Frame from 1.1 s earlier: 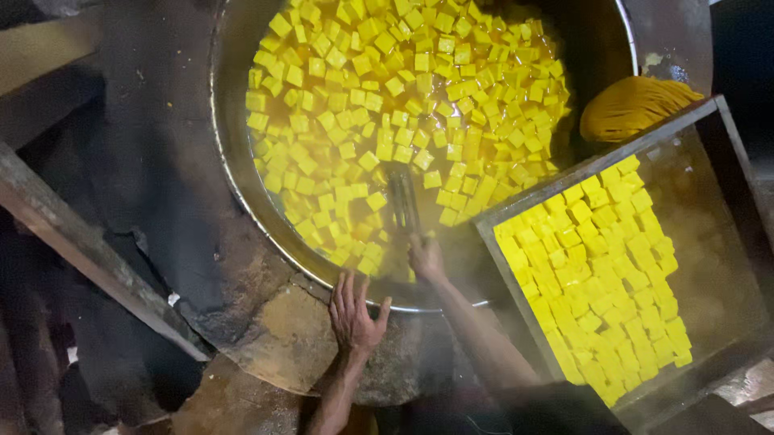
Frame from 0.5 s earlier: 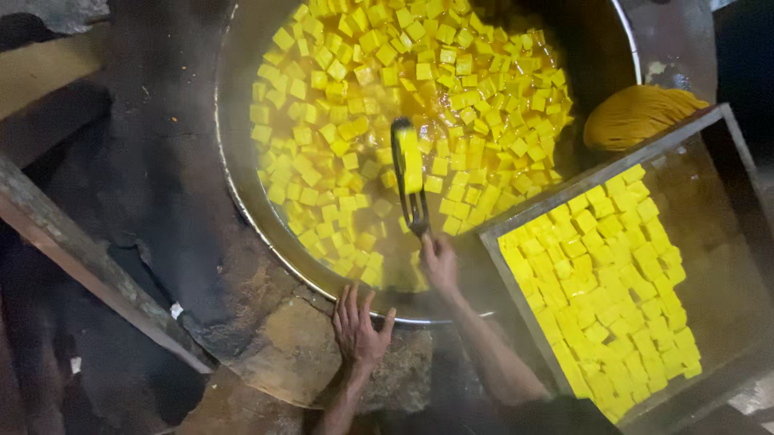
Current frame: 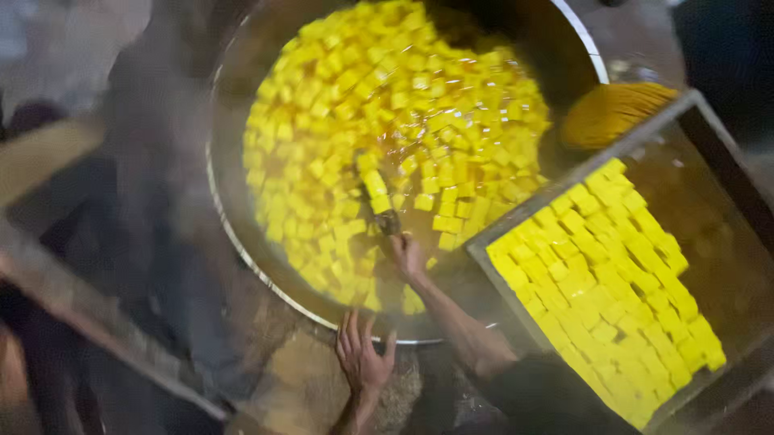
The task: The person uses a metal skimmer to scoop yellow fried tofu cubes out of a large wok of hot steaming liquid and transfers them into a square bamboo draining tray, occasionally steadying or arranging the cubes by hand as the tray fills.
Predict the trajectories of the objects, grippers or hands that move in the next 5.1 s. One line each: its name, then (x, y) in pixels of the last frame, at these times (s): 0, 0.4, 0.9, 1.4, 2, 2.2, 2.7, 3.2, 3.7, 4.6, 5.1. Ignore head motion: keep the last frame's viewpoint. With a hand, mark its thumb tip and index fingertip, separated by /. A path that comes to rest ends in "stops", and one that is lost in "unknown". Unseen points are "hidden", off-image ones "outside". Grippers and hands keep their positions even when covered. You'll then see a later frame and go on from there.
slotted metal skimmer: (381, 203) (389, 176) (673, 312) (722, 327) (755, 344) (542, 248) (434, 242) (484, 237) outside outside (489, 253)
row of yellow tofu cubes: (374, 184) (369, 141) (651, 276) (677, 309) hidden hidden hidden hidden hidden hidden hidden
yellow tofu cube: hidden hidden hidden hidden hidden hidden hidden (475, 185) outside hidden hidden
left hand: (392, 335)/(369, 317) (369, 323)/(353, 308) (507, 340)/(498, 315) (562, 358)/(559, 329) (469, 341)/(456, 322) (410, 327)/(389, 311) (421, 347)/(396, 328) (391, 343)/(371, 328) (514, 328)/(510, 312) (691, 399)/(708, 382) (421, 319)/(405, 302)
right hand: (389, 232)/(394, 235) (418, 253)/(415, 237) (692, 377)/(682, 366) (738, 387)/(749, 390) (744, 422)/(757, 418) (568, 335)/(561, 322) (441, 268)/(452, 278) (510, 315)/(498, 311) outside outside (539, 326)/(533, 333)

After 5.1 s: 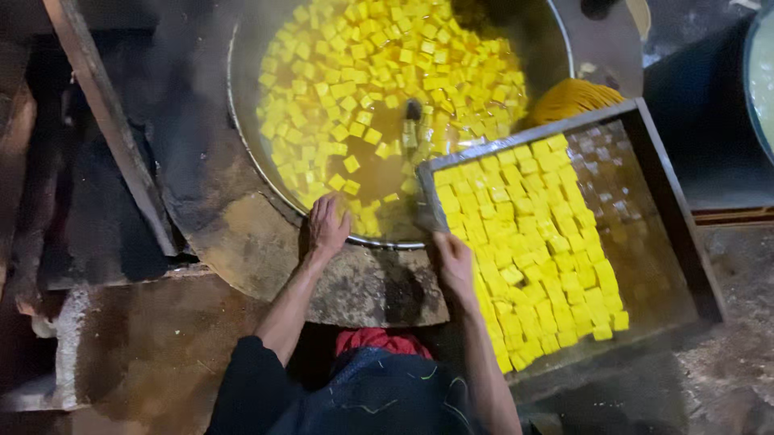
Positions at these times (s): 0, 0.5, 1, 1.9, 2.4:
slotted metal skimmer: (417, 169) (382, 172) (355, 138) (384, 162) (401, 101)
row of yellow tofu cubes: hidden hidden hidden (387, 137) (413, 67)
left hand: (350, 212)/(341, 193) (354, 242)/(345, 223) (355, 247)/(348, 232) (349, 252)/(343, 241) (335, 246)/(329, 237)
right hand: (439, 238)/(435, 249) (383, 189)/(391, 196) (364, 153)/(375, 162) (378, 174)/(384, 185) (397, 149)/(393, 154)

